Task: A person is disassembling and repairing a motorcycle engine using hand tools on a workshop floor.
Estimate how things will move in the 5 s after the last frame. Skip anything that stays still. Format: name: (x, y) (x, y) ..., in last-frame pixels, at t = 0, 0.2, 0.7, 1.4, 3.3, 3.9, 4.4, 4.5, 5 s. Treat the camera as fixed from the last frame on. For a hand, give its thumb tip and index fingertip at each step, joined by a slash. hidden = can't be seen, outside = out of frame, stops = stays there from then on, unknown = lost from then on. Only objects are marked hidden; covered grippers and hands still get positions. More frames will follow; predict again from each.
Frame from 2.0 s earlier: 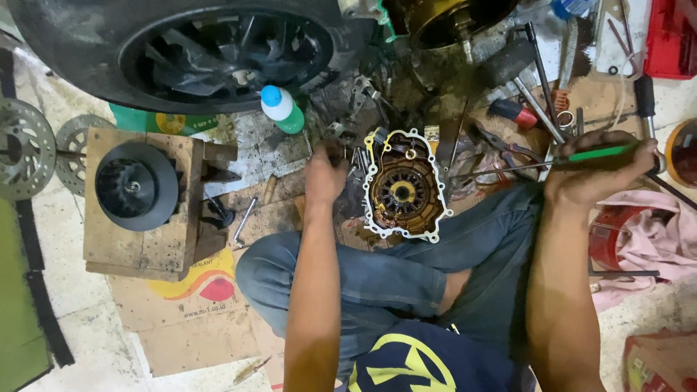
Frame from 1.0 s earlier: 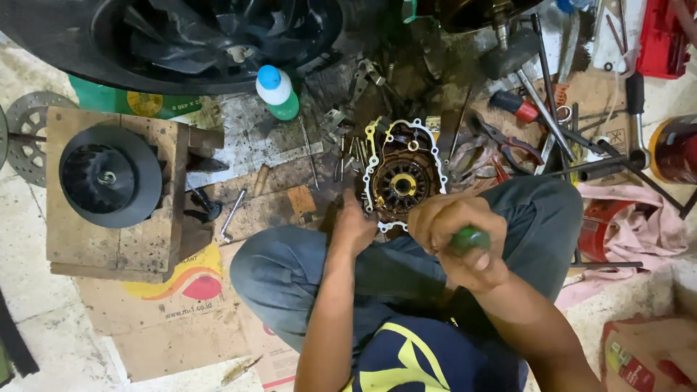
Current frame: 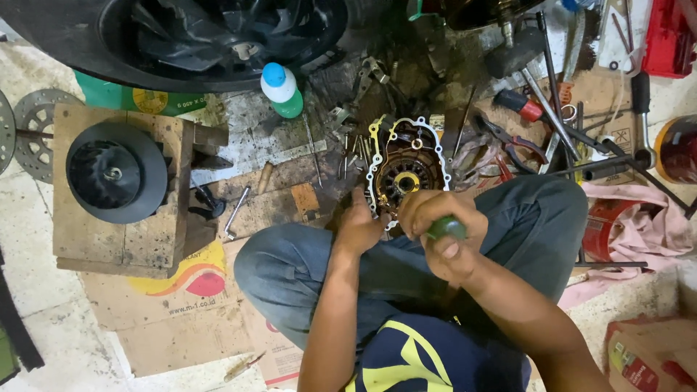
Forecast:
green-handled screwdriver: (444, 230) (428, 227) hidden hidden hidden hidden (363, 243) (357, 227) (374, 282)
engine side cover with stator: (406, 177) (406, 174) (403, 175) (406, 182) (415, 135) (410, 142) (407, 147) (407, 147) (402, 173)
left hand: (385, 213)/(358, 188) (383, 222)/(358, 185) (367, 197)/(359, 185) (359, 307)/(349, 282) (408, 180)/(413, 199) unknown
right hand: (447, 242)/(413, 232) (417, 246)/(393, 233) (364, 248)/(355, 253) (348, 264)/(360, 280) unknown

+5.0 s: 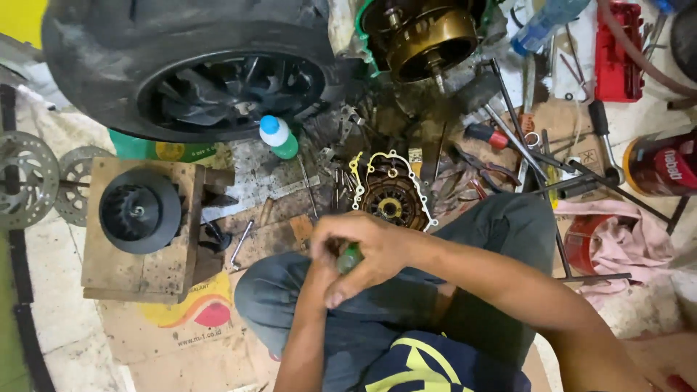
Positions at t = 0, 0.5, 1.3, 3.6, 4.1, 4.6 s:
green-handled screwdriver: (348, 259) hidden hidden hidden hidden (365, 276)
left hand: (341, 269)/(338, 258) (371, 255)/(373, 274) (365, 256)/(369, 279) (398, 227)/(406, 232) (388, 233)/(405, 250) unknown
right hand: (333, 306)/(323, 268) (366, 275)/(370, 297) (362, 275)/(371, 299) unknown

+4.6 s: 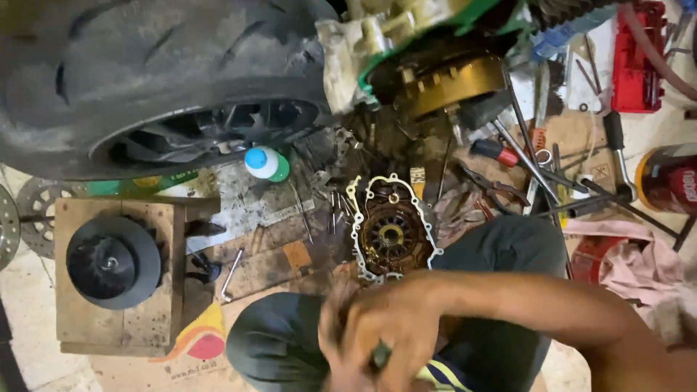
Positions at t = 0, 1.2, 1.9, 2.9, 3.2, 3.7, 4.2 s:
green-handled screwdriver: (379, 355) (396, 316) (400, 302) (401, 311) (409, 302) (428, 326) (422, 302)
engine side cover with stator: (392, 230) (417, 249) (412, 246) (421, 280) (420, 275) (411, 247) (409, 247)
right hand: (390, 379)/(392, 373) (410, 329)/(390, 291) (412, 331)/(391, 258) (400, 319)/(395, 309) (403, 315)/(392, 305) (410, 333)/(401, 326) (410, 314)/(405, 306)

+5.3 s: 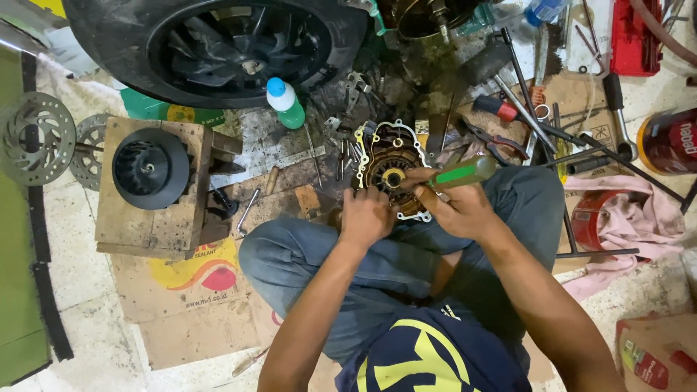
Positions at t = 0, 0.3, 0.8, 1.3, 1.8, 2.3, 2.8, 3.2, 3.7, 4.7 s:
green-handled screwdriver: (444, 177) (445, 176) (447, 176) (414, 178) (387, 186) (362, 197) (357, 193) (372, 188) (383, 183) (365, 185)
engine side cover with stator: (392, 172) (392, 172) (392, 172) (392, 172) (385, 158) (392, 159) stops
left hand: (388, 207)/(381, 204) (386, 209)/(380, 206) (367, 204)/(362, 205) (344, 164)/(336, 145) (365, 204)/(367, 176) (369, 204)/(344, 165) (367, 206)/(356, 165) (369, 207)/(359, 167) stops
right hand: (419, 190)/(409, 173) (420, 190)/(412, 176) (418, 189)/(414, 173) (393, 187)/(382, 181) (368, 193)/(364, 188) (361, 204)/(356, 188) (367, 201)/(364, 189) (367, 202)/(364, 191) (369, 195)/(361, 189) (368, 203)/(362, 185)

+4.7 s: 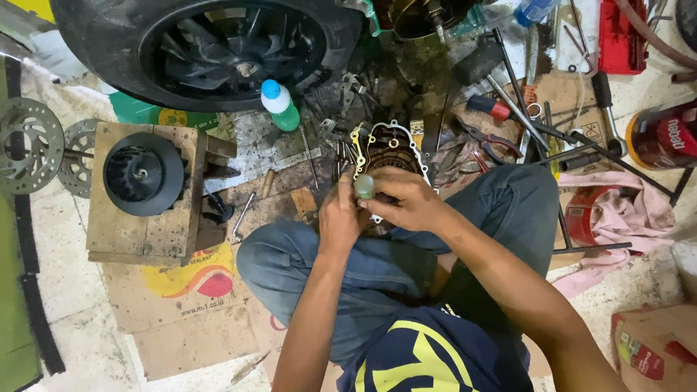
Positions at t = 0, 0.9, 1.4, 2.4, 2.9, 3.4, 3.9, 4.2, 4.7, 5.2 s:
green-handled screwdriver: (364, 186) (376, 190) (367, 198) (416, 194) (524, 158) (535, 154) (525, 154) (523, 153) stops
left hand: (371, 204)/(352, 168) (373, 205)/(366, 205) (370, 200)/(364, 196) (372, 205)/(367, 195) (359, 190)/(366, 163) (368, 206)/(381, 191) (385, 197)/(393, 195) (386, 199)/(392, 196) (376, 210)/(390, 196) (380, 203)/(391, 195)
right hand: (367, 203)/(360, 186) (369, 201)/(355, 201) (363, 202)/(352, 188) (390, 203)/(367, 190) (479, 159)/(470, 141) (500, 158)/(494, 140) (489, 161)/(485, 141) stops

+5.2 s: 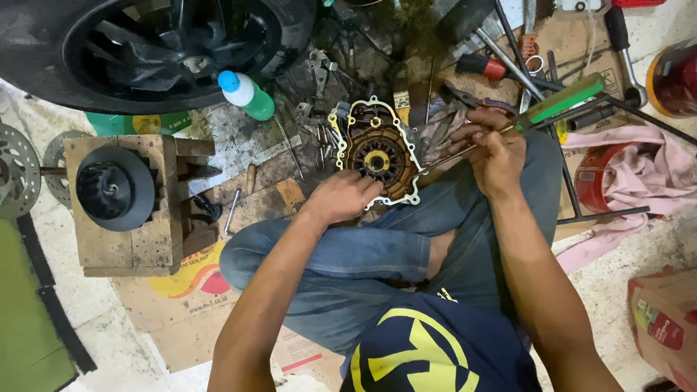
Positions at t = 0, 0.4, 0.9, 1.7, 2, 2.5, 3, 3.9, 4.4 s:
left hand: (367, 193)/(377, 184) (359, 205)/(374, 182) (356, 201)/(375, 179) (370, 192)/(374, 193) (369, 193)/(372, 192) (367, 192)/(372, 192) (350, 192)/(369, 173) (357, 193)/(375, 178) (358, 195)/(367, 184)

